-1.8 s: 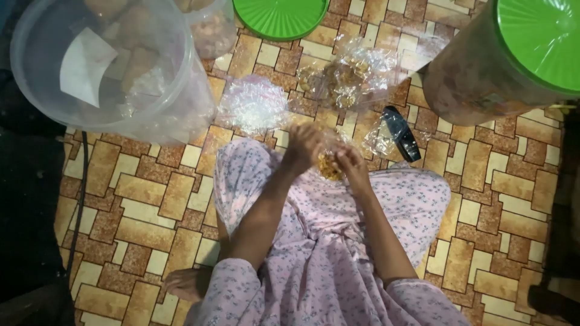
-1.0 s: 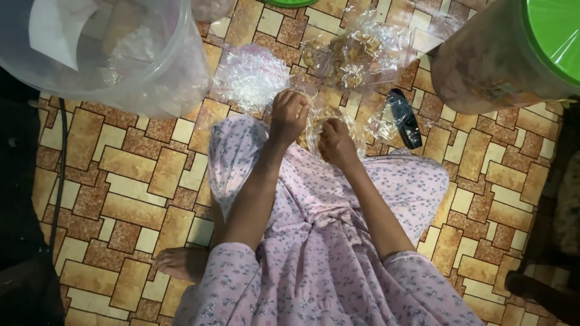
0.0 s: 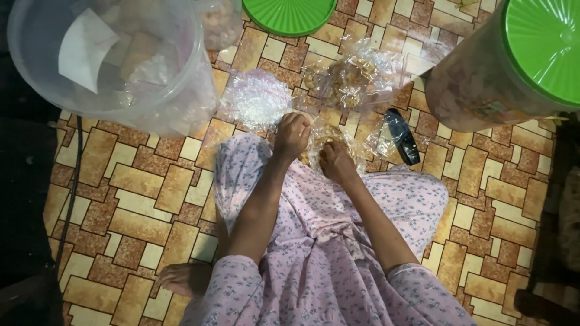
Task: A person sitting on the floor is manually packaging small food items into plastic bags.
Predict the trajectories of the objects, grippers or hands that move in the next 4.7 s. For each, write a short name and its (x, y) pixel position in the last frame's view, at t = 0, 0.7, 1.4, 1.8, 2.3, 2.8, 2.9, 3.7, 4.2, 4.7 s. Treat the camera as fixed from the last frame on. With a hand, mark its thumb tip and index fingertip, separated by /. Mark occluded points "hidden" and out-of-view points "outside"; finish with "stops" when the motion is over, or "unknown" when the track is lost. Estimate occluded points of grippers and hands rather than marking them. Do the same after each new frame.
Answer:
small clear zip bag: (307, 126) (308, 126) (310, 126) (310, 127) (310, 127) (310, 127) (310, 127) (310, 128) (311, 128) (318, 137)
right hand: (320, 161)/(322, 149) (321, 164)/(323, 156) (321, 164)/(323, 159) (322, 167)/(323, 160) (321, 168)/(323, 161) (324, 169)/(325, 163) (324, 170)/(325, 163) (322, 171)/(323, 163) (321, 170)/(321, 162) (329, 163)/(327, 152)

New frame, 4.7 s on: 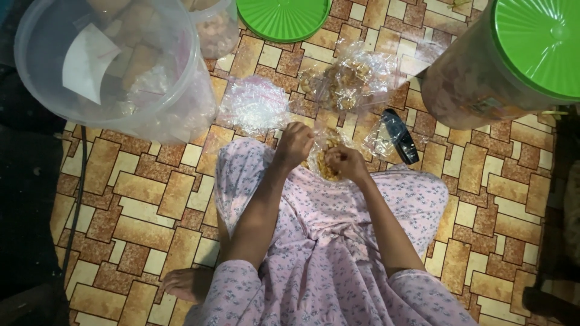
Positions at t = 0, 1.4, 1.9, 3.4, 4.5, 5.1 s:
small clear zip bag: (316, 141) (334, 147) (334, 145) (327, 149) (333, 147) (335, 146)
left hand: (312, 141)/(311, 138) (331, 147)/(331, 145) (331, 141)/(328, 140) (314, 147)/(319, 143) (329, 150)/(329, 139) (330, 150)/(333, 138)
right hand: (328, 166)/(326, 156) (342, 148)/(342, 139) (345, 146)/(343, 134) (332, 158)/(333, 151) (336, 143)/(334, 141) (334, 148)/(334, 143)

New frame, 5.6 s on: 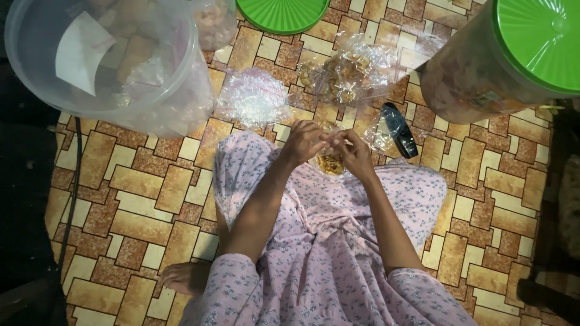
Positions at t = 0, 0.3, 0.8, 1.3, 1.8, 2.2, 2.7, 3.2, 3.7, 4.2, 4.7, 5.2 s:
right hand: (334, 144)/(335, 140) (342, 139)/(343, 136) (325, 175)/(326, 157) (323, 170)/(322, 157) (324, 170)/(321, 158) (323, 169)/(322, 158) (324, 171)/(324, 158) (325, 172)/(324, 162) (324, 173)/(323, 165) (332, 154)/(330, 152) (340, 136)/(342, 129) (338, 142)/(338, 131)

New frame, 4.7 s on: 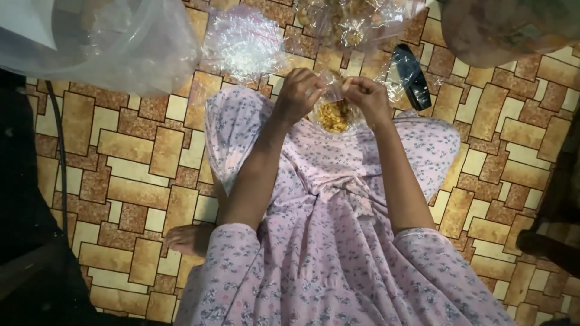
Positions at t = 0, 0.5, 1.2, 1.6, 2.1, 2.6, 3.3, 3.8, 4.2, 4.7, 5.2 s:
small clear zip bag: (332, 91) (333, 92) (334, 85) (332, 85) (333, 87) (330, 86) (334, 97) (338, 95) (344, 96) stops
left hand: (322, 88)/(321, 89) (325, 92)/(324, 90) (331, 84)/(325, 82) (328, 78)/(322, 78) (323, 77)/(317, 62) (318, 76)/(317, 72) (332, 90)/(331, 86) (333, 109)/(331, 92) (331, 105)/(329, 76) (327, 89)/(325, 87) (330, 102)/(325, 84)
right hand: (342, 88)/(344, 79) (340, 95)/(339, 82) (342, 77)/(335, 67) (339, 81)/(355, 62) (345, 81)/(352, 76) (344, 84)/(350, 74) (336, 101)/(340, 95) (352, 91)/(354, 88) (366, 102)/(366, 100) (364, 108)/(363, 106) (366, 104)/(367, 102)

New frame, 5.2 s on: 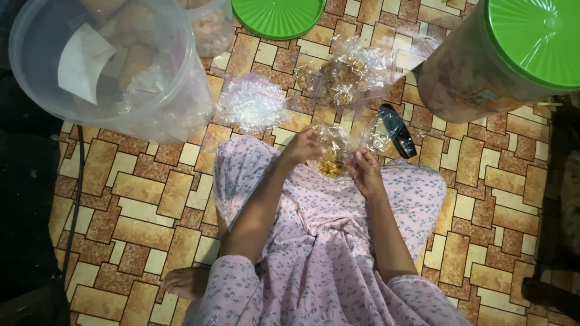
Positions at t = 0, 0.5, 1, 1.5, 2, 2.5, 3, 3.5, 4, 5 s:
left hand: (325, 151)/(320, 136) (317, 146)/(317, 142) (317, 146)/(316, 142) (316, 139)/(316, 136) (315, 137)/(316, 135) (313, 135)/(314, 137) (313, 134)/(316, 134) (309, 133)/(312, 133) (312, 130)/(310, 130) (307, 128)/(305, 123)

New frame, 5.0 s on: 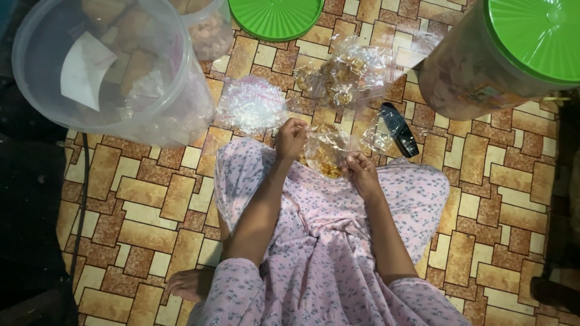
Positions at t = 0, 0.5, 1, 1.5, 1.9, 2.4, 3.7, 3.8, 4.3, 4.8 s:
small clear zip bag: (329, 143) (365, 99) (369, 76) (364, 69) stops
left hand: (306, 128)/(305, 124) (298, 127)/(300, 120) (299, 128)/(301, 121) (302, 129)/(304, 124) (305, 128)/(307, 124) (303, 126)/(305, 125) (268, 128)/(266, 119) (265, 124)/(263, 114) (261, 115)/(256, 106) (238, 109)/(231, 107)
right hand: (348, 156)/(348, 156) (374, 104)/(377, 104) (384, 81)/(391, 82) (430, 93)/(432, 95) (430, 147)/(430, 148) (438, 169)/(433, 169) (354, 152)/(348, 145) (356, 151)/(347, 144) stops

